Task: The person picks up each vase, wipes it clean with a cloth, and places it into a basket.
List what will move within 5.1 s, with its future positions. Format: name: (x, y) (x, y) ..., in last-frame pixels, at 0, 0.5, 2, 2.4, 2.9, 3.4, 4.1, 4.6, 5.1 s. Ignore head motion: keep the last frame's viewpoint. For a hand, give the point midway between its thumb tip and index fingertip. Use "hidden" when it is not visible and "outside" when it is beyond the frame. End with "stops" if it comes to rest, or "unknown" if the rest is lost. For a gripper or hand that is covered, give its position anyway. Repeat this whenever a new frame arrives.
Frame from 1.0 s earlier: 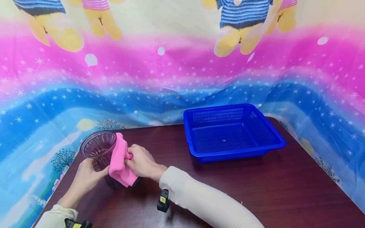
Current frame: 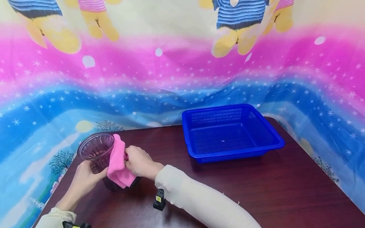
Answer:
pink cloth: (119, 163) (119, 164) (128, 170) (131, 174) (134, 176) stops
right hand: (127, 162) (128, 163) (135, 170) (139, 173) (141, 175) (143, 173) (141, 174) stops

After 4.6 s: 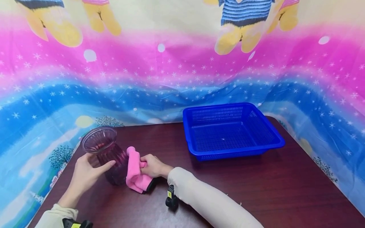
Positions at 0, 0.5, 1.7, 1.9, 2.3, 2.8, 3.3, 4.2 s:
pink cloth: (136, 172) (135, 171) (129, 166) (127, 164) (123, 161) (120, 158) (121, 159) (123, 160)
right hand: (142, 170) (140, 170) (135, 165) (134, 163) (131, 160) (129, 156) (130, 156) (133, 158)

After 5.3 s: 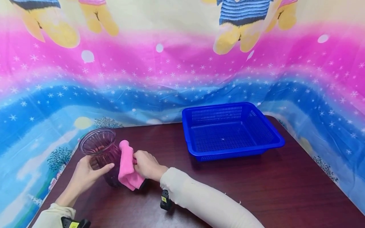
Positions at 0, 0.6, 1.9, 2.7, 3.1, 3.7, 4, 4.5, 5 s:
pink cloth: (128, 167) (130, 169) (134, 174) (133, 174) (132, 172) (124, 165) (120, 161) stops
right hand: (137, 165) (139, 168) (142, 173) (142, 173) (142, 170) (134, 163) (131, 159) (130, 156) (130, 156)

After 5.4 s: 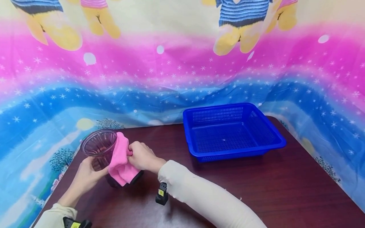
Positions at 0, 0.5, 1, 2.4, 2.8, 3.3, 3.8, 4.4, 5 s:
pink cloth: (120, 161) (122, 162) (124, 164) (130, 170) (132, 172) (134, 175) (134, 175) (134, 175) (130, 170)
right hand: (132, 157) (132, 158) (133, 161) (139, 168) (140, 170) (143, 174) (143, 174) (143, 172) (141, 166)

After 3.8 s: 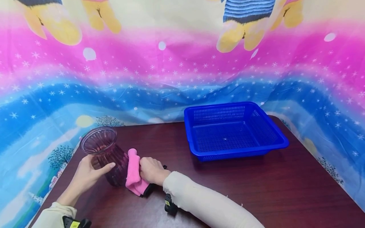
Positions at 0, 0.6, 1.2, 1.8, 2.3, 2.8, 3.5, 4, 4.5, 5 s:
pink cloth: (135, 174) (135, 174) (131, 168) (123, 158) (122, 157) (122, 157) (125, 159) (127, 162) (130, 165) (132, 168)
right hand: (143, 173) (144, 171) (141, 165) (134, 155) (133, 152) (133, 152) (135, 154) (136, 159) (139, 161) (140, 164)

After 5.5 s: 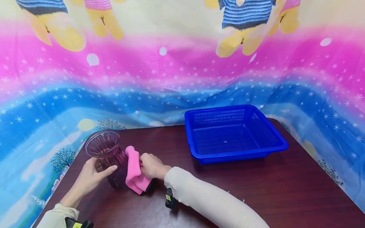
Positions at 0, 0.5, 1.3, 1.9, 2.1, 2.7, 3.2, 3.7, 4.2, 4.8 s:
pink cloth: (135, 172) (137, 174) (138, 175) (138, 174) (137, 174) (137, 175) (137, 175) (140, 175) (144, 175) (154, 181)
right hand: (143, 168) (146, 172) (146, 173) (146, 173) (146, 173) (147, 173) (145, 173) (148, 173) (152, 172) (160, 178)

